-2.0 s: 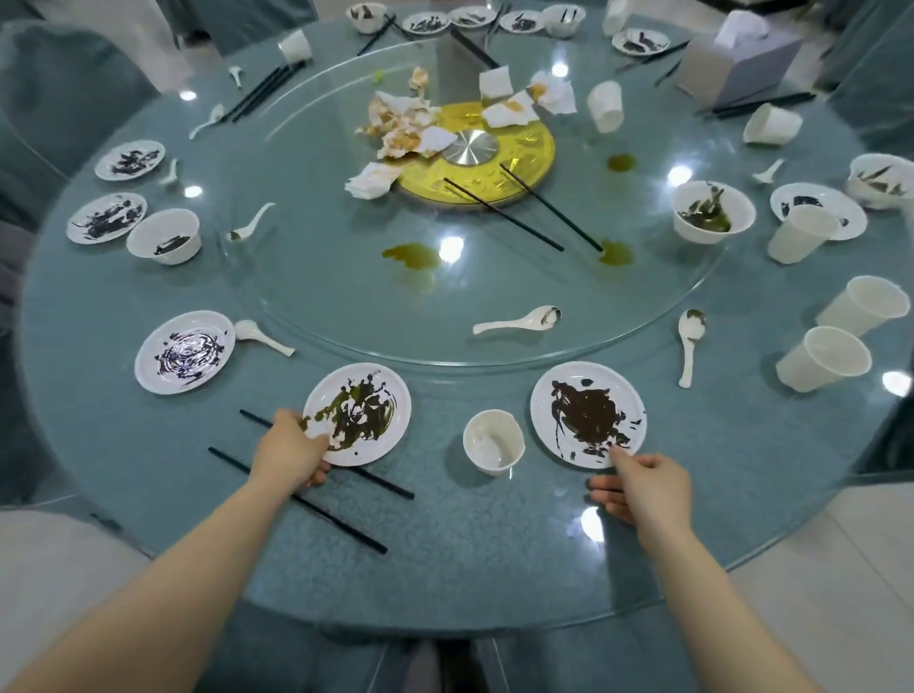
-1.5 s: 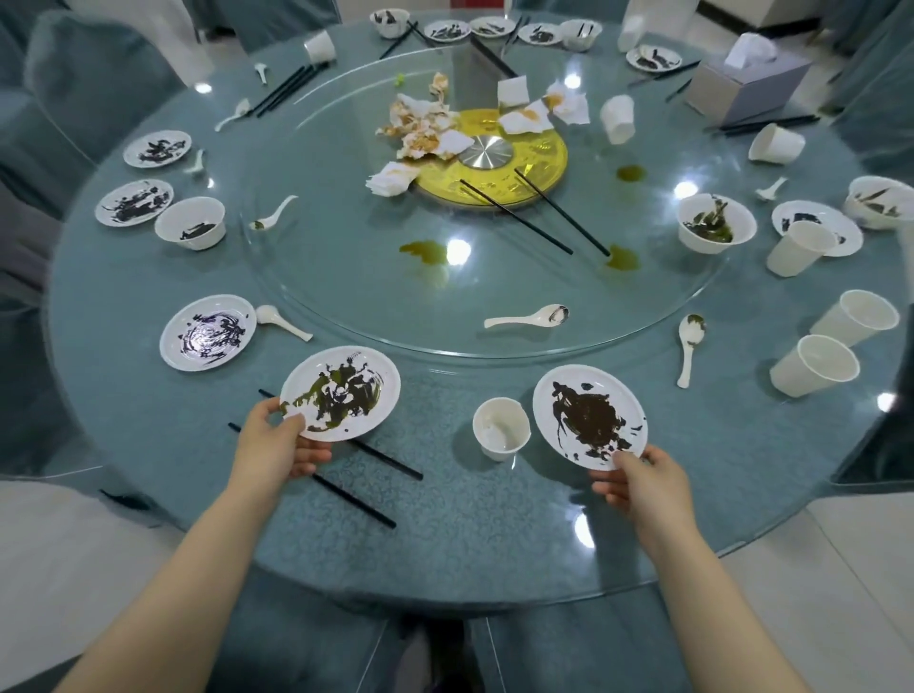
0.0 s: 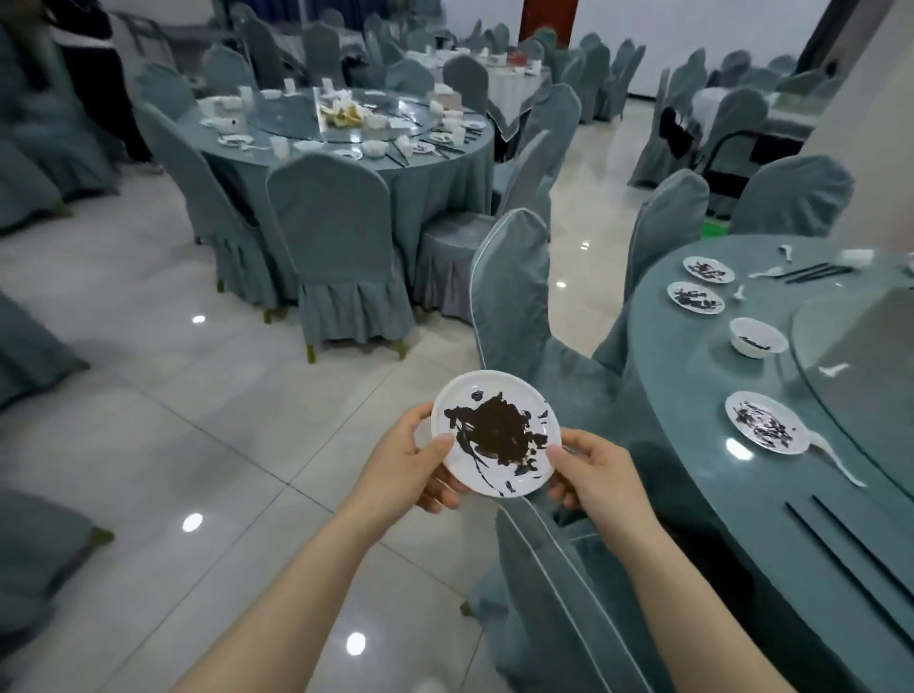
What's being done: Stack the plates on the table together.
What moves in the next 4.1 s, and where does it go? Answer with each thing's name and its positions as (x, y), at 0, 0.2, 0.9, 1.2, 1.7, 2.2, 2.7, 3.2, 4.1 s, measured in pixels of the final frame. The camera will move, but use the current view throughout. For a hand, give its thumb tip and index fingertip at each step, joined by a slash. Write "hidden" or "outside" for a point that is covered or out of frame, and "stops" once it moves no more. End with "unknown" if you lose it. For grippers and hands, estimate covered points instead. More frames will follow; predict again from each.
white plate with a dark sauce blob: (496, 433) (464, 384) (520, 257) (572, 246) (645, 264) (651, 269) (602, 221) (492, 179) hidden
white plate with sauce swirls: (767, 423) (767, 423) (767, 423) (767, 423) (767, 423) (726, 370) (642, 240) (495, 177) (505, 150)
left hand: (447, 432)/(448, 407) (419, 383)/(422, 360) (489, 245)/(495, 234) (547, 230)/(555, 223) (626, 244)/(634, 240) (632, 254)/(641, 246) (587, 210)/(593, 203) (475, 166)/(482, 165) (491, 146)/(495, 144)
right hand: (548, 451)/(536, 439) (511, 396)/(503, 389) (588, 337)/(585, 334) (647, 370)/(647, 367) (747, 431)/(771, 466) (737, 388)/(757, 388) (656, 256)/(670, 238) (513, 189)/(514, 177) (538, 175)/(535, 174)

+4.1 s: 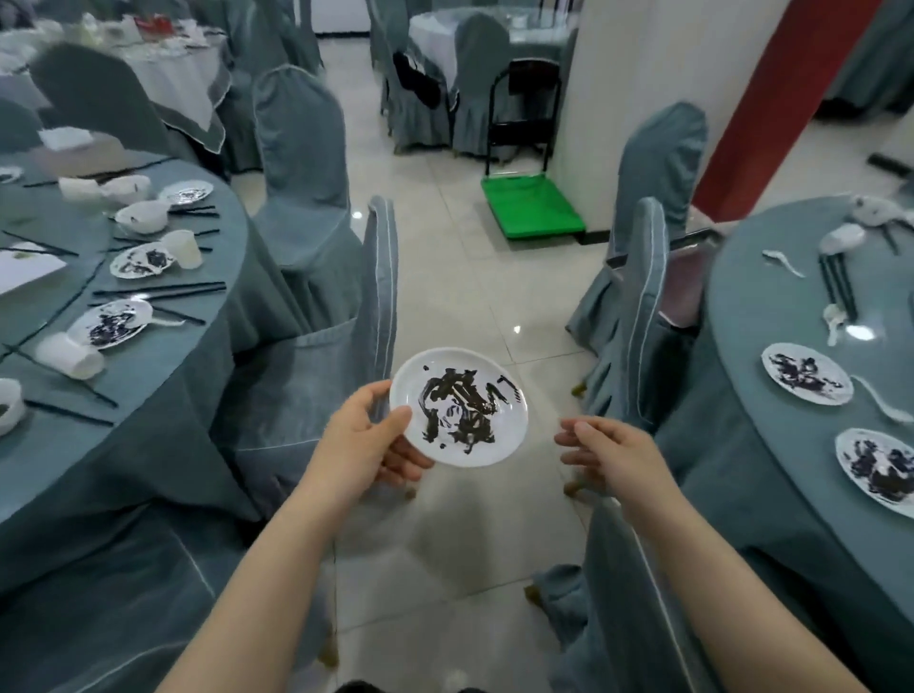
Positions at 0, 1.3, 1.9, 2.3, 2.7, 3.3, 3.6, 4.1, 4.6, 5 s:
white plate with sauce swirls: (458, 407) (755, 244) (753, 248) (734, 220) (675, 174) (601, 131) (579, 111) (575, 86) hidden hidden
white plate with dark sauce streaks: (881, 470) (894, 475) (811, 386) (796, 376) (782, 340) (691, 181) (631, 132) (584, 101) (585, 79) (618, 73)
white plate with sauce splotches: (807, 373) (807, 373) (807, 373) (808, 350) (810, 327) hidden hidden hidden hidden hidden
left hand: (407, 408)/(405, 386) (727, 227)/(740, 216) (730, 228)/(735, 224) (708, 203)/(711, 199) (648, 165)/(651, 164) (577, 127)/(579, 128) (558, 107)/(562, 102) (559, 85)/(566, 78) (570, 68)/(573, 61) (605, 61)/(609, 56)
right hand: (575, 426)/(562, 423) (883, 494)/(903, 524) (839, 408)/(850, 413) (814, 396)/(809, 404) (807, 353)/(805, 354) (714, 176)/(715, 180) (652, 119)/(653, 120) (604, 85)/(600, 86) (605, 68)/(598, 63) (649, 71)/(641, 71)

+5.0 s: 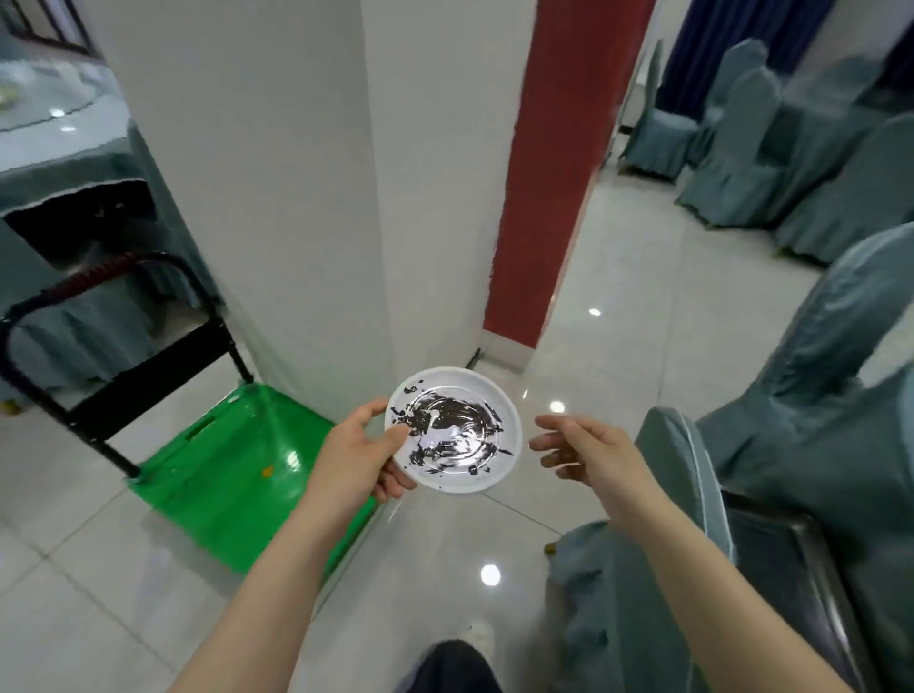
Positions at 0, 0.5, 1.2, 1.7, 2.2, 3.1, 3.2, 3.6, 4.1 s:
white plate with dark sauce streaks: (453, 429) (596, 285) (743, 251) (841, 263) outside outside outside outside outside
left hand: (403, 428)/(405, 407) (559, 278)/(562, 264) (717, 239)/(722, 235) (819, 245)/(827, 247) outside outside outside outside outside
right hand: (562, 422)/(537, 424) (697, 318)/(684, 310) (829, 343)/(820, 334) (913, 399)/(908, 394) outside outside outside outside outside

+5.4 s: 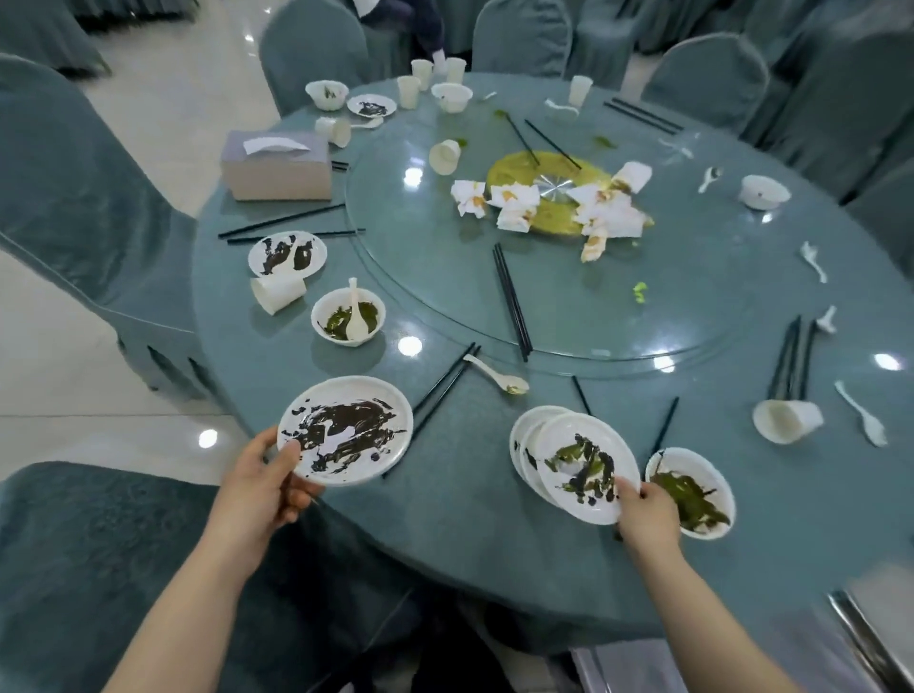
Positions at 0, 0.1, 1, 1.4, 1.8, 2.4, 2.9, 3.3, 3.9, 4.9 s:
white plate with dark sauce streaks: (346, 430) (349, 431) (294, 449) (222, 485) (104, 523) hidden hidden hidden hidden hidden
white plate with green vegetable scraps: (587, 467) (585, 472) (485, 430) (382, 432) (301, 435) outside outside outside outside (126, 153)
white ceramic spoon: (287, 259) (287, 259) (287, 259) (287, 259) (287, 259) (287, 259) (287, 259) (287, 259) (287, 259) (305, 255)
left hand: (293, 444)/(303, 428) (299, 443)/(309, 430) (227, 465)/(239, 445) (138, 516)/(138, 480) (12, 574)/outside outside outside outside outside (114, 159)/(122, 150)
right hand: (623, 481)/(616, 503) (624, 481)/(616, 503) (519, 435)/(518, 427) (432, 427)/(424, 409) (358, 425)/(351, 411) outside outside outside (179, 245)/(181, 247) (265, 268)/(254, 264)

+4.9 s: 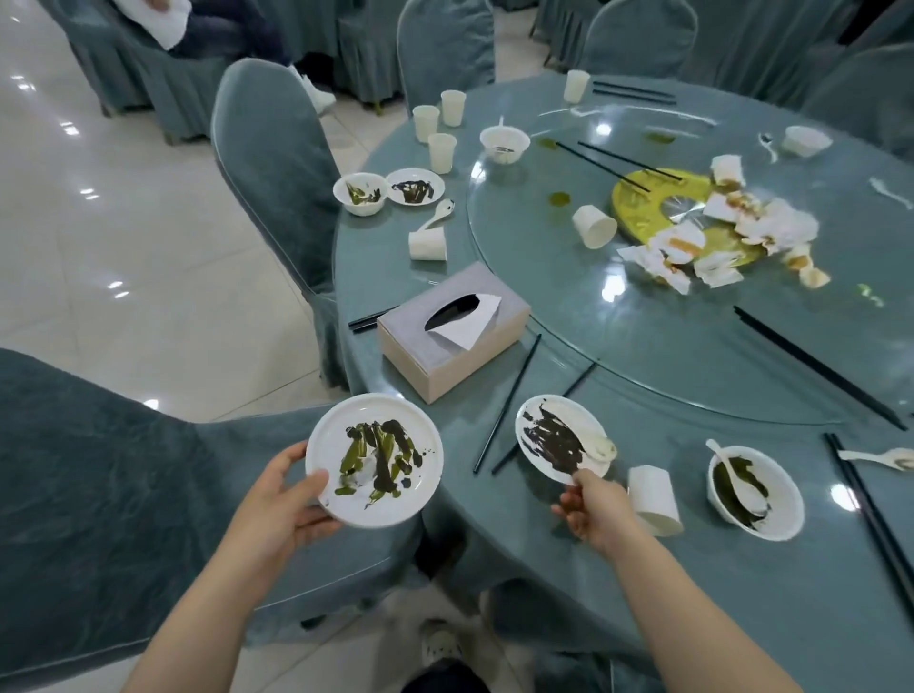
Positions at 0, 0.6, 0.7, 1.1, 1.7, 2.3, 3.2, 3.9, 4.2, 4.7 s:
white plate with green vegetable scraps: (374, 460) (408, 443) (409, 444) (387, 454) (96, 571) hidden hidden hidden hidden hidden
white plate with thick dark sauce: (563, 439) (550, 447) (543, 442) (486, 424) (114, 539) outside outside outside (21, 106) (206, 74)
left hand: (330, 471)/(325, 448) (364, 452)/(360, 426) (366, 454)/(360, 427) (349, 466)/(339, 441) outside outside outside outside outside (169, 51)/(183, 39)
right hand: (575, 481)/(571, 489) (587, 483)/(598, 488) (585, 478)/(591, 487) (535, 444)/(543, 462) (179, 527)/(223, 530) outside outside outside (27, 105)/(32, 101) (207, 79)/(209, 79)

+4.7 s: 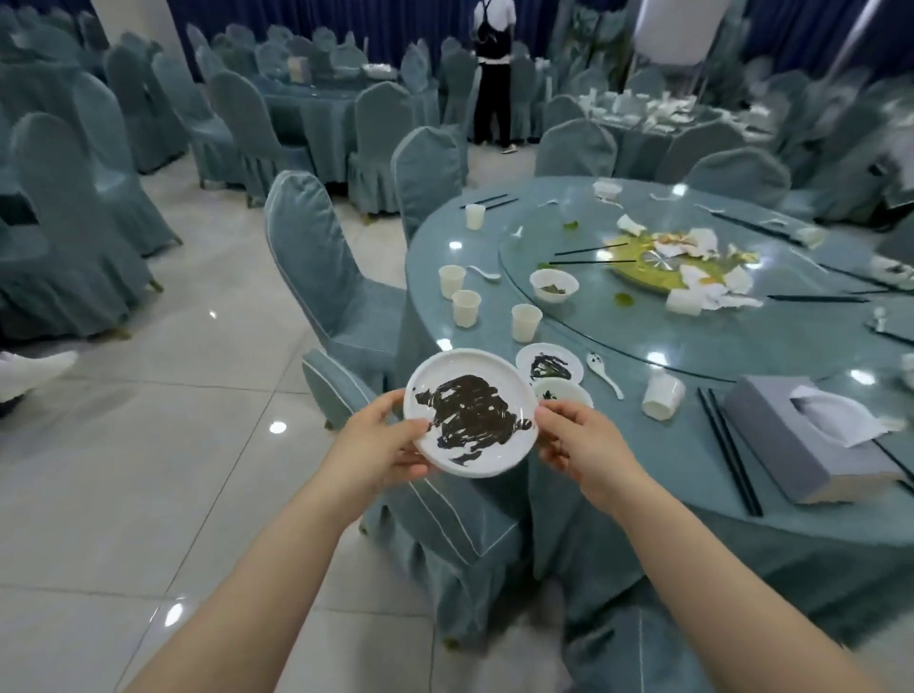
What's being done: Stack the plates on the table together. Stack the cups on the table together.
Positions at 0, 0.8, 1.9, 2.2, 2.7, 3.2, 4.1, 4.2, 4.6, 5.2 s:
white plate with thick dark sauce: (470, 412) (504, 336) (506, 344) hidden hidden hidden hidden hidden hidden hidden
white plate with a ring of sauce: (548, 366) (552, 367) (531, 346) (519, 345) (547, 351) (607, 351) (658, 339) stops
white bowl with greens and scraps: (563, 396) (563, 396) (563, 396) (563, 396) (563, 396) (562, 400) (561, 330) (557, 324) (533, 318) (501, 318)
left hand: (429, 422)/(424, 393) (483, 342)/(477, 331) (485, 343)/(484, 333) (486, 335)/(486, 329) (517, 335)/(518, 324) (542, 398)/(537, 397) (539, 333)/(536, 332) (535, 329)/(533, 327) (513, 324)/(509, 325) (478, 331)/(482, 325)
right hand: (532, 412)/(525, 411) (578, 372)/(584, 388) (566, 344)/(570, 351) (552, 355)/(561, 349) (576, 355)/(574, 347) (635, 352)/(638, 345) (680, 329)/(680, 324) (666, 318)/(671, 308) (575, 299)/(576, 286) (570, 292)/(571, 284)

